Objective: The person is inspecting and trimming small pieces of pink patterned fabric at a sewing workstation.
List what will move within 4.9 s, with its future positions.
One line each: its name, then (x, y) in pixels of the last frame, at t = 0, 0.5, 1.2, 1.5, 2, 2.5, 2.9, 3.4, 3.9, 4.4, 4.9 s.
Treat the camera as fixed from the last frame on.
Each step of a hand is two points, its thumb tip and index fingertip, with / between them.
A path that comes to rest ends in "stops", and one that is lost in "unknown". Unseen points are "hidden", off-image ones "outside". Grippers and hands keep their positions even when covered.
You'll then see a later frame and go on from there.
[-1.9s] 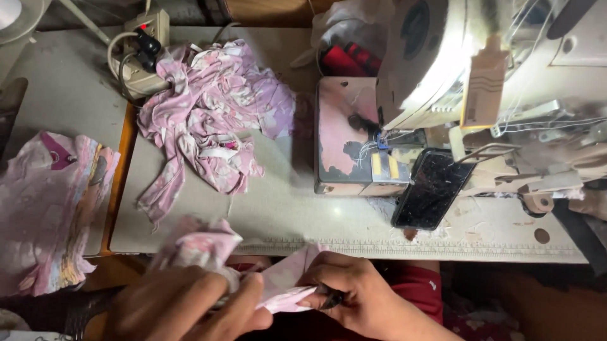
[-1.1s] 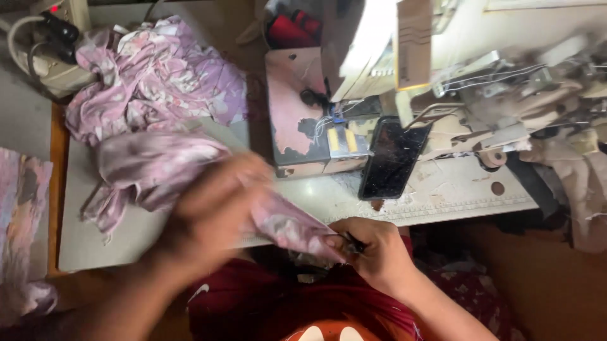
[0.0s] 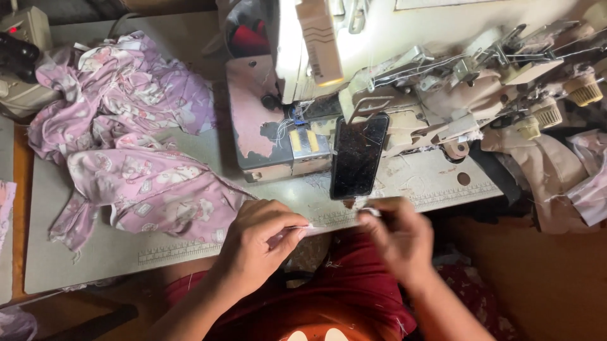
pink patterned garment: (161, 194) (159, 200) (159, 217) (156, 213) (161, 211) (157, 216) stops
left hand: (306, 228)/(307, 226) (318, 250)/(316, 248) (257, 267)/(264, 276) (260, 274)/(264, 263) (267, 294)/(274, 283) (255, 301)/(264, 294) (270, 311)/(262, 298) (260, 302)/(252, 290) (251, 294)/(244, 293) (245, 294)/(239, 293) (252, 285)/(243, 282)
right hand: (369, 213)/(369, 213) (333, 259)/(335, 230) (303, 261)/(301, 274) (292, 263)/(298, 285) (287, 297)/(295, 301) (290, 296)/(302, 307) (291, 297)/(293, 305) (289, 293)/(284, 294) (295, 284)/(288, 269) (284, 293)/(281, 280) (291, 284)/(285, 268)

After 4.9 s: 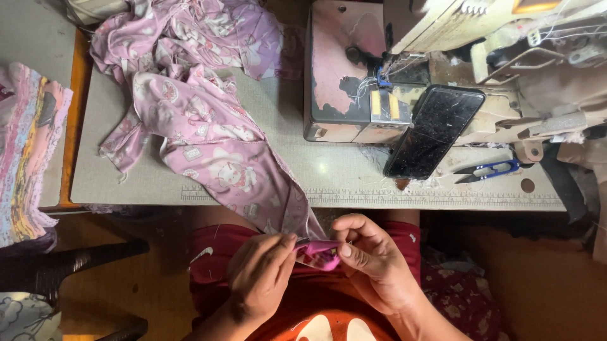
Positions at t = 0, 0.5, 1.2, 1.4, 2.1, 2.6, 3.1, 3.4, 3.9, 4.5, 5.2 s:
pink patterned garment: (216, 156) (220, 157) (220, 156) (219, 156) (220, 162) (211, 155) (210, 100) (208, 104) (206, 108) (205, 96) (271, 108)
left hand: (297, 243)/(292, 238) (288, 242)/(284, 234) (302, 246)/(297, 247) (299, 245)/(298, 245) (298, 255)/(298, 249) (307, 237)/(309, 232) (360, 56)/(349, 67) (357, 59)/(348, 67) (357, 56)/(351, 57) (353, 27)/(353, 26) (351, 64)/(329, 78)
right hand: (340, 250)/(334, 234) (336, 264)/(329, 252) (324, 259)/(335, 233) (321, 253)/(326, 232) (340, 261)/(339, 245) (353, 253)/(356, 233) (372, 117)/(362, 160) (381, 126)/(368, 160) (371, 128)/(378, 129) (374, 125)/(377, 101) (406, 131)/(402, 109)

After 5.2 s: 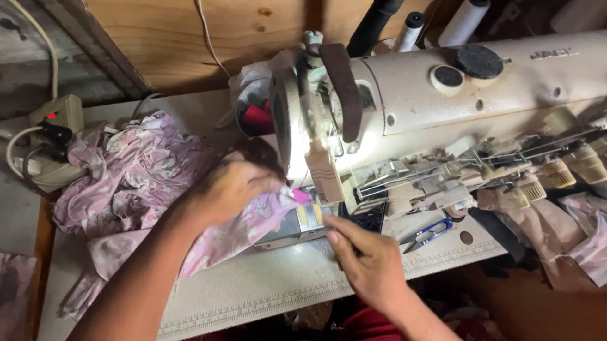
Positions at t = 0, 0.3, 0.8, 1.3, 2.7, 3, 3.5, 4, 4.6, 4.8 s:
pink patterned garment: (218, 237) (143, 256) (152, 259) (169, 243) (156, 237) (156, 242) (160, 246) (152, 240) (160, 243) (160, 244)
left hand: (279, 183)/(265, 197) (290, 213)/(283, 219) (243, 250)/(226, 216) (277, 238)/(286, 232) (293, 214)/(281, 220) (294, 213)/(285, 212) (304, 228)/(286, 232) (288, 212)/(280, 215) (293, 223)/(286, 235) (297, 227)/(281, 245)
right hand: (332, 237)/(325, 217) (308, 220)/(294, 205) (301, 234)/(297, 239) (301, 242)/(308, 268) (302, 234)/(294, 231) (301, 229)/(296, 228) (292, 234)/(286, 230) (303, 254)/(299, 248) (305, 245)/(301, 234) (310, 246)/(306, 239)

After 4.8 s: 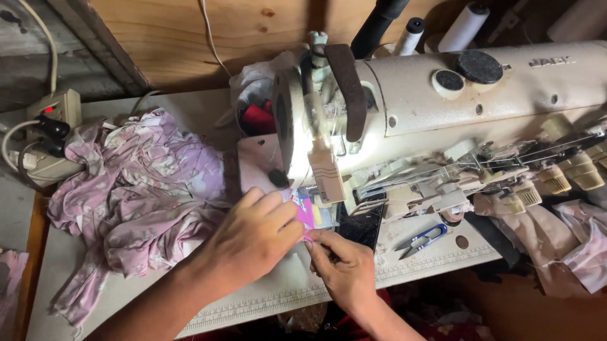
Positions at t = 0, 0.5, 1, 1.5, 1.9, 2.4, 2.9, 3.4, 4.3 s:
pink patterned garment: (161, 237) (161, 238) (157, 234) (161, 234) (150, 238) (139, 244) (147, 249) (136, 269) (143, 280)
blue thread snips: (423, 240) (423, 240) (423, 240) (423, 240) (417, 242) (293, 224) (285, 242) (289, 275) (263, 295)
left hand: (298, 223)/(282, 241) (273, 206)/(288, 209) (287, 180)/(282, 183) (290, 163)/(278, 171) (232, 193)/(230, 183) (238, 215)/(234, 225) (242, 237)/(248, 244) (264, 286)/(260, 253) (241, 314)/(238, 315)
right hand: (310, 244)/(306, 236) (320, 237)/(316, 215) outside/(606, 55) outside/(590, 197) (422, 249)/(415, 235) (295, 234)/(304, 215) (262, 248)/(277, 218) (249, 282)/(259, 274) (258, 303)/(269, 284)

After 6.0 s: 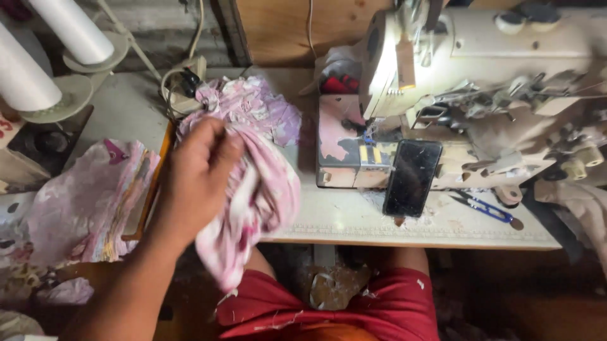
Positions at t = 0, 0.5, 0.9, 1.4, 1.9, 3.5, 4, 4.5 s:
pink patterned garment: (251, 204) (301, 298) (333, 289) (335, 278) (348, 273) (337, 269) (386, 280) (301, 277)
left hand: (234, 140)/(240, 143) (304, 256)/(292, 242) (326, 282)/(321, 270) (333, 267)/(328, 271) (320, 268)/(326, 267) (354, 285)/(357, 281) (418, 315)/(418, 301) (292, 240)/(293, 244)

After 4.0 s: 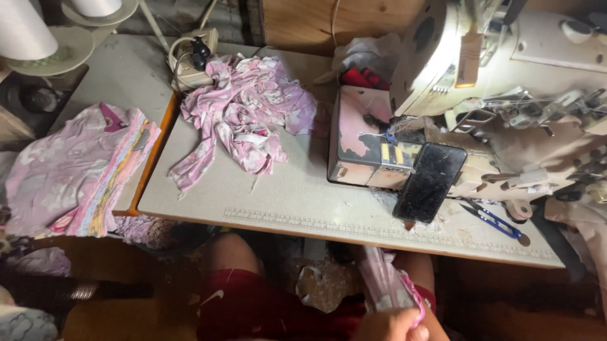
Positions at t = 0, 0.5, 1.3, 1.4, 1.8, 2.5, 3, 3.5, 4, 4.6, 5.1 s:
pink patterned garment: (389, 289) (308, 280) (357, 255) (359, 262) (346, 271) (339, 193) (341, 195) (339, 181) (338, 189) (320, 194) (318, 200)
left hand: (420, 328)/(420, 313) (301, 240)/(301, 243) (326, 249)/(332, 223) (326, 242)/(333, 221) (319, 211)/(320, 228) (374, 133)/(366, 134) (375, 124)/(381, 115) (364, 118)/(356, 112) (260, 221)/(270, 180) unknown

